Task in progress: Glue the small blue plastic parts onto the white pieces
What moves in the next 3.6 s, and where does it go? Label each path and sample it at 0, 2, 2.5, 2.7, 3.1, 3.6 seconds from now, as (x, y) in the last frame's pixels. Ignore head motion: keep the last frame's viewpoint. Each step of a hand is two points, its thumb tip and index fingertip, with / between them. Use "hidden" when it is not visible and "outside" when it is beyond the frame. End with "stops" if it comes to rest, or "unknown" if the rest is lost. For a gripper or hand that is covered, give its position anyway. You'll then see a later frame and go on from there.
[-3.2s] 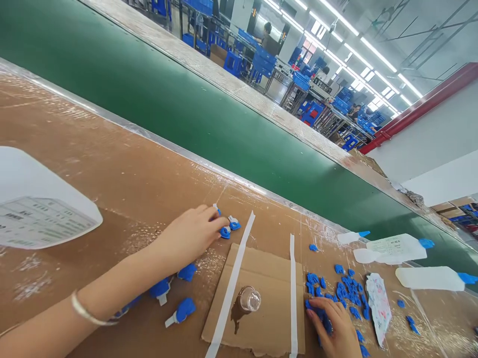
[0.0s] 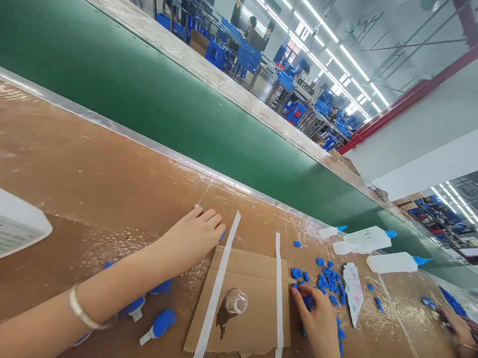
blue and white plastic piece: (222, 236) hidden hidden hidden (200, 291) (185, 270)

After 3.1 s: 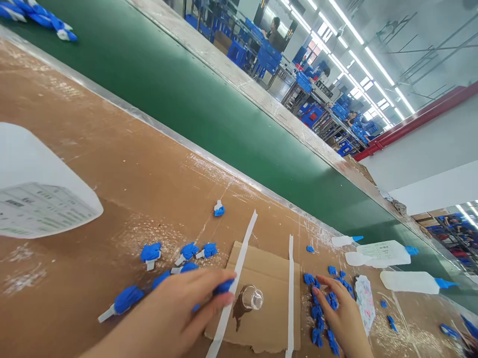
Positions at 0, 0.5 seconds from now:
blue and white plastic piece: (223, 286) (208, 264)
left hand: (229, 292)/(241, 287) (222, 218)/(227, 216)

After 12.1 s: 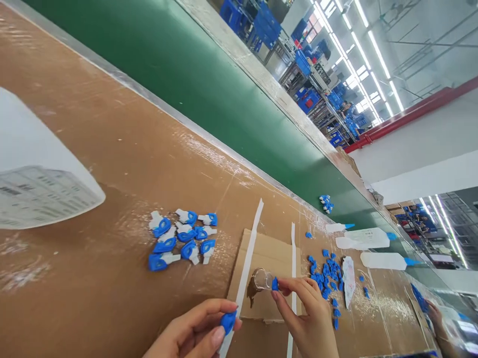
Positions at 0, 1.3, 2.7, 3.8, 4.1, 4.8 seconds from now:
blue and white plastic piece: (207, 249) (207, 249) (209, 242) (230, 317) (234, 310) (263, 308)
small blue plastic part: hidden hidden (307, 302) (277, 286) (274, 283) (273, 309)

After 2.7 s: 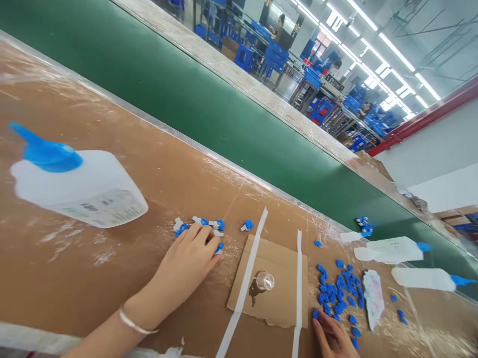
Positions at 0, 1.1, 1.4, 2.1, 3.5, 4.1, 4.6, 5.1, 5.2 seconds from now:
blue and white plastic piece: (219, 247) (232, 313) (234, 305) (256, 303) (249, 205) stops
blue and white plastic piece: (211, 234) (211, 234) (211, 234) (211, 234) (211, 234) (218, 267) (222, 268) (243, 284) (245, 288)
small blue plastic part: (315, 314) (272, 285) (269, 282) (263, 302) hidden hidden hidden hidden hidden
small blue plastic part: hidden hidden hidden hidden hidden (304, 309) (269, 281) (270, 294) (270, 296)
left hand: (213, 249)/(215, 247) (232, 308)/(241, 298) (218, 296)/(241, 285) (252, 296)/(266, 291) (198, 238)/(202, 233) (206, 263)/(219, 264) (211, 276)/(214, 272) (246, 292)/(258, 277) (250, 286)/(264, 280)
right hand: (312, 322)/(312, 313) (273, 290)/(270, 288) (268, 285)/(268, 286) (262, 311)/(264, 301) unknown

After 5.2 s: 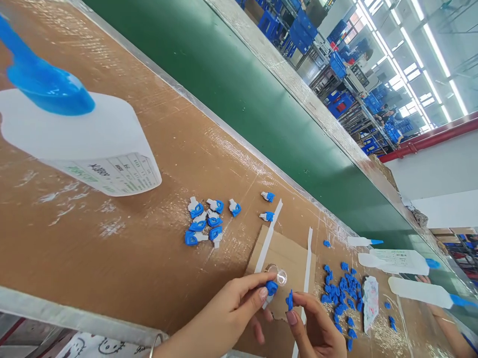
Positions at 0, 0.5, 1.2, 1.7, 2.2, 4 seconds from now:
blue and white plastic piece: (270, 290) (272, 299) (274, 213) stops
blue and white plastic piece: (215, 236) (215, 236) (216, 235) (216, 235) (233, 251) (271, 274)
small blue plastic part: (290, 299) (275, 297) hidden hidden hidden hidden
small blue plastic part: hidden hidden (323, 301) (309, 296) (292, 288) hidden
left hand: (277, 291)/(283, 280) (284, 301)/(283, 299) (256, 228)/(264, 222) (216, 240)/(215, 234) (236, 253)/(246, 247) (277, 281)/(281, 273)
right hand: (290, 312)/(287, 300) (276, 333)/(274, 305) (330, 311)/(317, 301) unknown

